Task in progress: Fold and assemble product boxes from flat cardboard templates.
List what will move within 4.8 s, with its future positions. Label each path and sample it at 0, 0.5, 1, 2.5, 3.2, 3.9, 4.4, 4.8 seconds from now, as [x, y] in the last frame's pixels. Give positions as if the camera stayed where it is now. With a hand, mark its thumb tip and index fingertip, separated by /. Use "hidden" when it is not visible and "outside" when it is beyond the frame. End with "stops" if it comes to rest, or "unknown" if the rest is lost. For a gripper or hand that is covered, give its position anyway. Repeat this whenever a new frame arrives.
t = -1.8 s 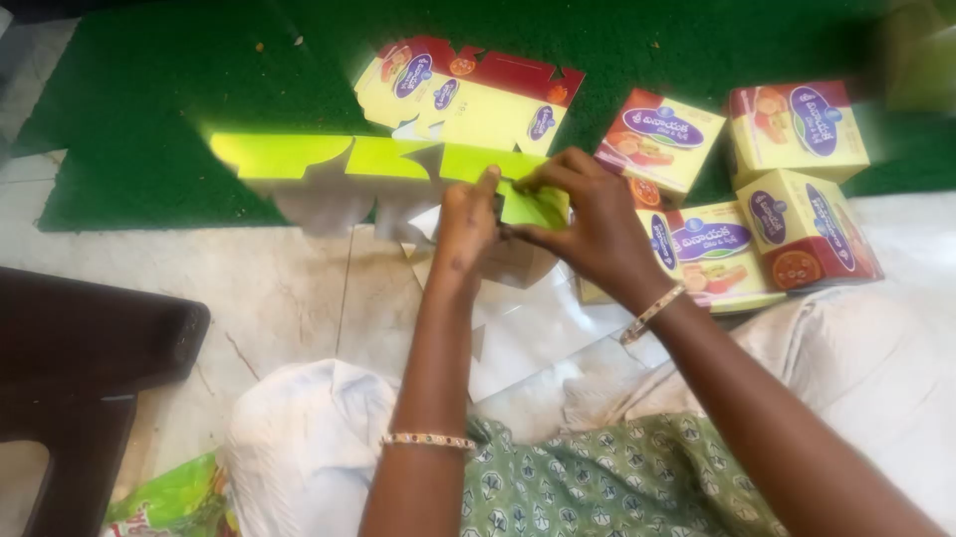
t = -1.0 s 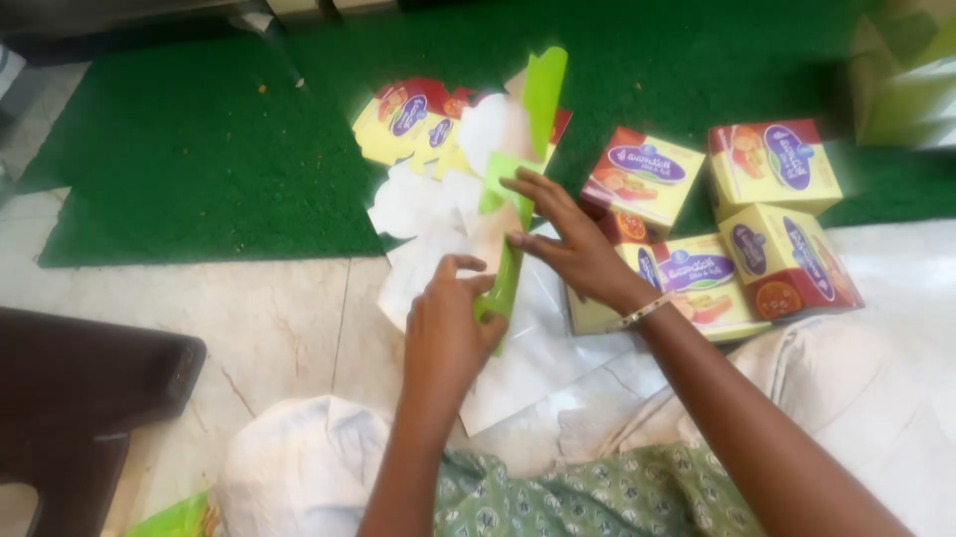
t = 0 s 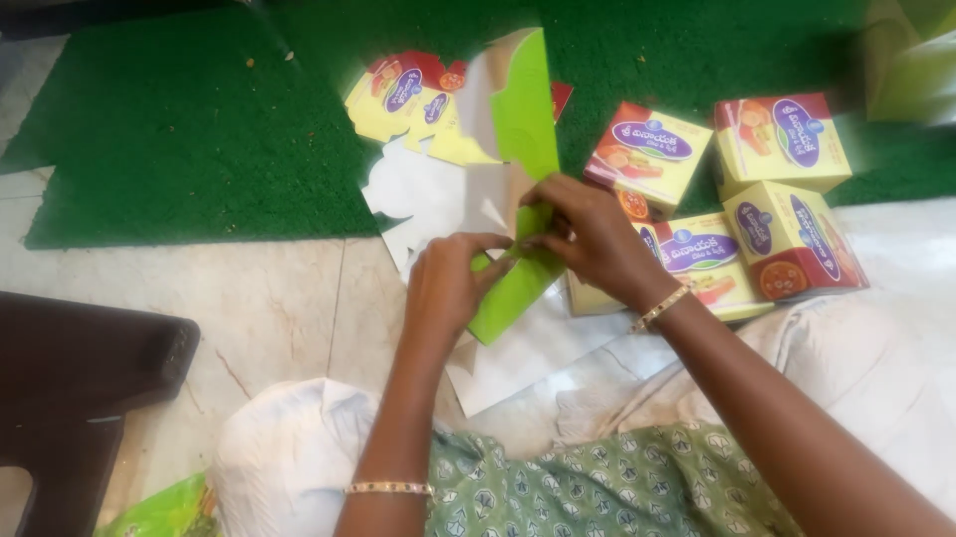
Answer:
green and white cardboard box: [518, 209] [517, 230] [523, 235] [507, 246] [536, 280] [539, 335] [521, 324] [503, 299]
left hand: [508, 263]/[507, 242] [499, 275]/[518, 262] [523, 317]/[516, 273] [469, 305]/[477, 315] [475, 314]/[478, 322] [517, 255]/[505, 292] [507, 254]/[505, 245] [510, 254]/[500, 244]
right hand: [528, 246]/[527, 208] [531, 273]/[520, 251] [549, 272]/[531, 244] [506, 282]/[496, 272] [594, 222]/[591, 152] [546, 279]/[557, 293] [563, 288]/[541, 266] [544, 291]/[524, 260]

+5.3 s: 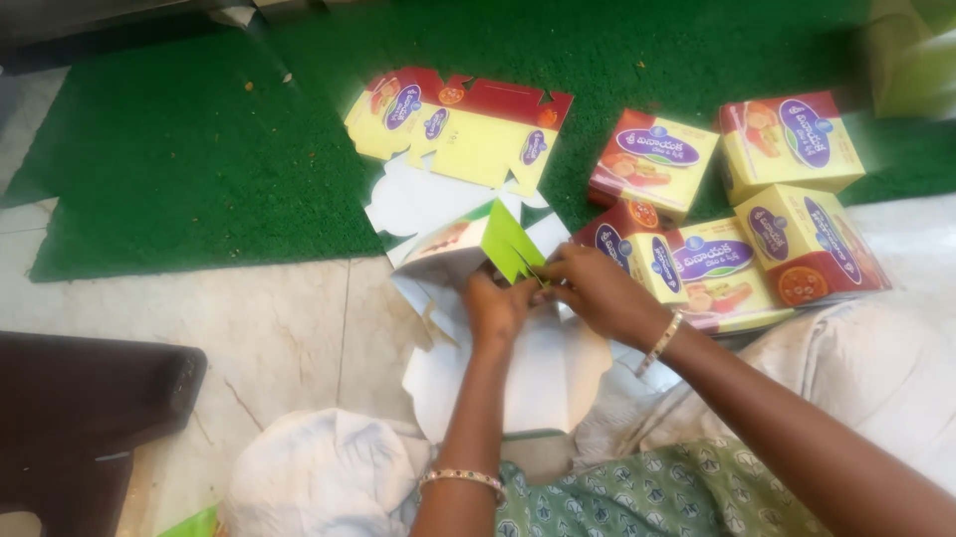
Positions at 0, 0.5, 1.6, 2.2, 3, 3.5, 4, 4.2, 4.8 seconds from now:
green and white cardboard box: [505, 316] [504, 315] [480, 279] [505, 267] [538, 261] [528, 269] [534, 266] [503, 222] [525, 224]
left hand: [533, 279]/[519, 262] [519, 295]/[525, 261] [419, 295]/[436, 292] [458, 310]/[459, 305] [490, 290]/[479, 273] [491, 292]/[467, 263] [486, 304]/[470, 235] [474, 281]/[433, 236] [458, 273]/[442, 215]
right hand: [542, 297]/[533, 279] [544, 293]/[550, 276] [478, 302]/[471, 248] [436, 310]/[424, 251] [492, 273]/[504, 226] [489, 281]/[483, 241] [455, 277]/[464, 201] [495, 203]/[577, 128] [552, 188]/[547, 187]

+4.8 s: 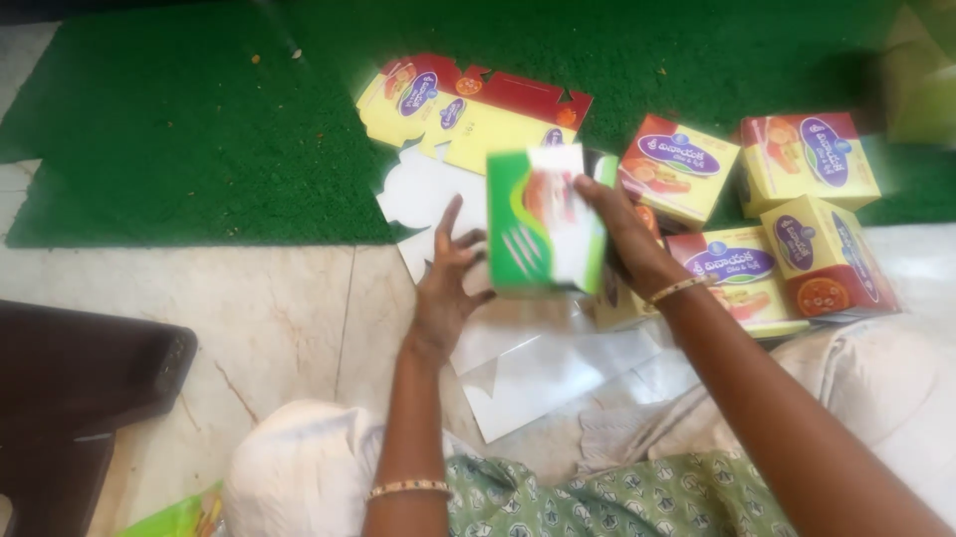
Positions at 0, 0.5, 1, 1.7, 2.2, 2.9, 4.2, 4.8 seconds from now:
green and white cardboard box: [547, 219] [546, 305] [574, 332] [560, 298] [531, 239] [517, 242] [534, 276] [542, 277]
left hand: [478, 265]/[461, 203] [490, 259]/[497, 251] [515, 293]/[498, 289] [499, 270]/[500, 241] [484, 224]/[463, 196] [453, 214]/[452, 205] [520, 293]/[481, 220] [511, 246]/[494, 222]
right hand: [583, 183]/[570, 183] [522, 260]/[510, 246] [531, 282]/[524, 280] [514, 293]/[505, 242] [498, 225]/[499, 174] [482, 244]/[468, 192] [498, 241]/[494, 232] [516, 239]/[499, 225]

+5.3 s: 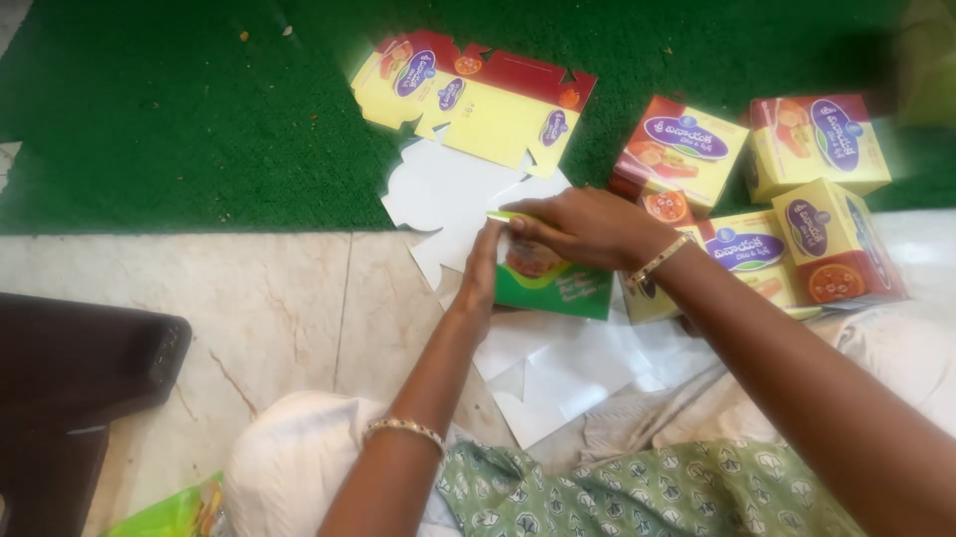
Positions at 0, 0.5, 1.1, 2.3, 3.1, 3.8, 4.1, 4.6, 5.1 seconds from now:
green and white cardboard box: [553, 264] [558, 268] [560, 280] [533, 270] [532, 276] [539, 272] [542, 273] [537, 278] [546, 284]
left hand: [492, 219]/[508, 223] [509, 232]/[536, 241] [517, 239]/[522, 233] [515, 238]/[489, 201] [502, 222]/[496, 215] [500, 240]/[499, 218] [495, 241]/[492, 217] [486, 235]/[500, 221] [470, 231]/[495, 227]
right hand: [517, 225]/[507, 212] [525, 231]/[507, 214] [533, 237]/[502, 214] [516, 251]/[483, 223] [524, 236]/[504, 209] [524, 272]/[506, 227] [517, 279]/[502, 228] [506, 299]/[498, 233] [494, 336]/[489, 265]

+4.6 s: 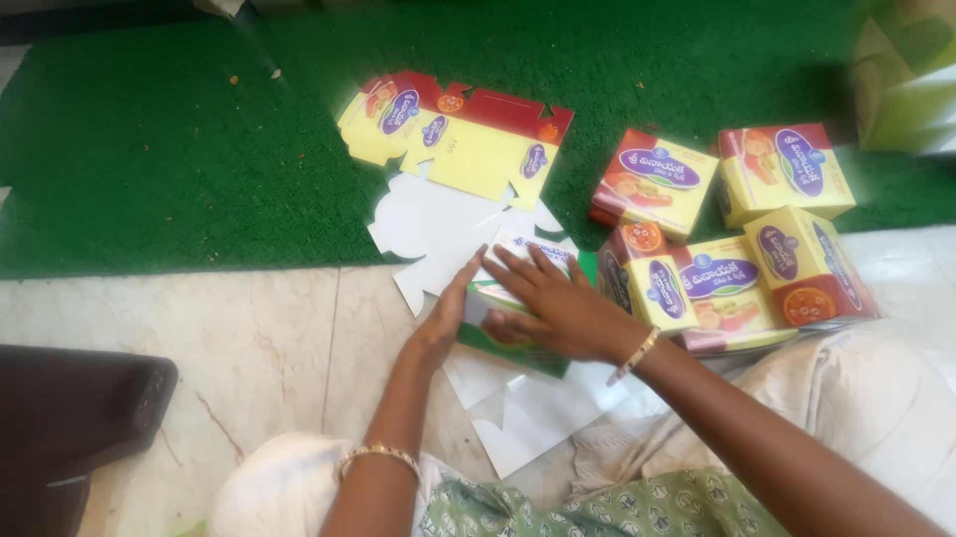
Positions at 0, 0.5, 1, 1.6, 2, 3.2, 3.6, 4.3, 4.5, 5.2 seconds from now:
green and white cardboard box: [526, 301] [533, 307] [533, 301] [531, 300] [536, 308] [539, 277] [588, 200] [625, 176] [631, 188] [641, 180]
white and green box template: [500, 362] [500, 362] [500, 362] [500, 362] [500, 362] [501, 343] [511, 323] [490, 305] [474, 290] [453, 216]
yellow and red sweet box: [656, 182] [656, 182] [656, 182] [656, 182] [656, 182] [656, 182] [656, 182] [684, 114] stops
left hand: [475, 260]/[489, 245] [459, 257]/[485, 251] [497, 274]/[479, 266] [510, 281]/[484, 271] [510, 281]/[486, 274] [477, 318]/[419, 278] [468, 340]/[446, 305] [444, 287]/[446, 267] [436, 269]/[439, 249] [438, 240]/[426, 225]
right hand: [495, 324]/[486, 259] [485, 360]/[477, 291] [499, 332]/[507, 241] [500, 336]/[504, 253] [529, 382]/[500, 264] [512, 336]/[508, 237] [554, 236]/[594, 141] [583, 247]/[593, 148] [584, 252]/[613, 164] [565, 194]/[602, 181]

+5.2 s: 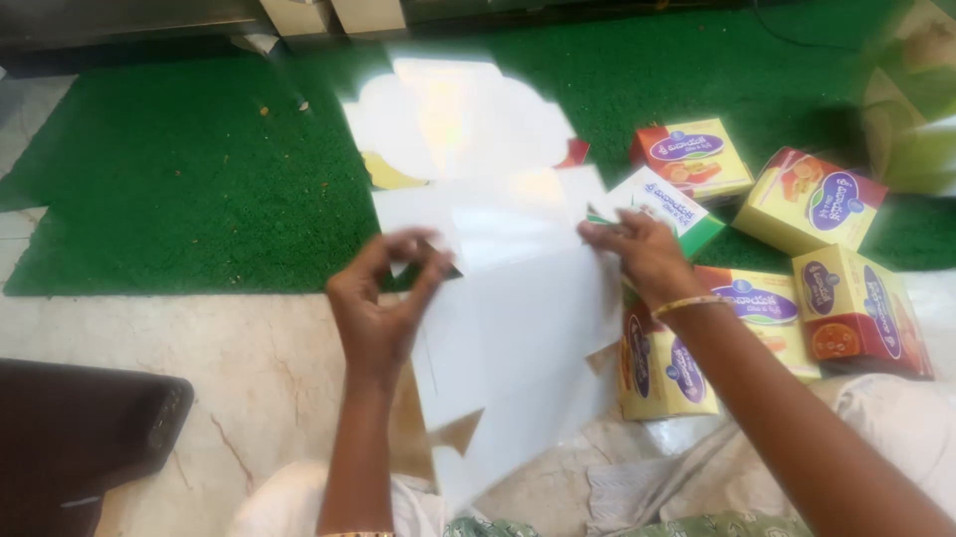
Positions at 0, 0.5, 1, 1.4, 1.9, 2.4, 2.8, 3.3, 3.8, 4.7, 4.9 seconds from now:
white and green box template: [505, 268] [518, 264] [536, 291] [521, 310] [524, 324] [526, 333] [524, 334] [527, 347] [531, 346] [528, 330] [538, 327]
left hand: [460, 272]/[448, 257] [436, 246]/[418, 235] [464, 284]/[449, 282] [418, 251]/[397, 278] [449, 250]/[405, 213] [458, 247]/[452, 237] [441, 240]/[460, 215] [493, 265]/[495, 272] [492, 287]/[493, 263] [467, 279]/[454, 256] [409, 316]/[420, 305]
right hand: [582, 230]/[617, 217] [583, 214]/[610, 175] [599, 202]/[637, 136] [554, 222]/[595, 164] [562, 216]/[585, 195] [566, 239]/[584, 162] [557, 202]/[569, 176] [539, 251]/[530, 248] [551, 234]/[546, 234] [555, 244]/[547, 229] [570, 231]/[563, 216]

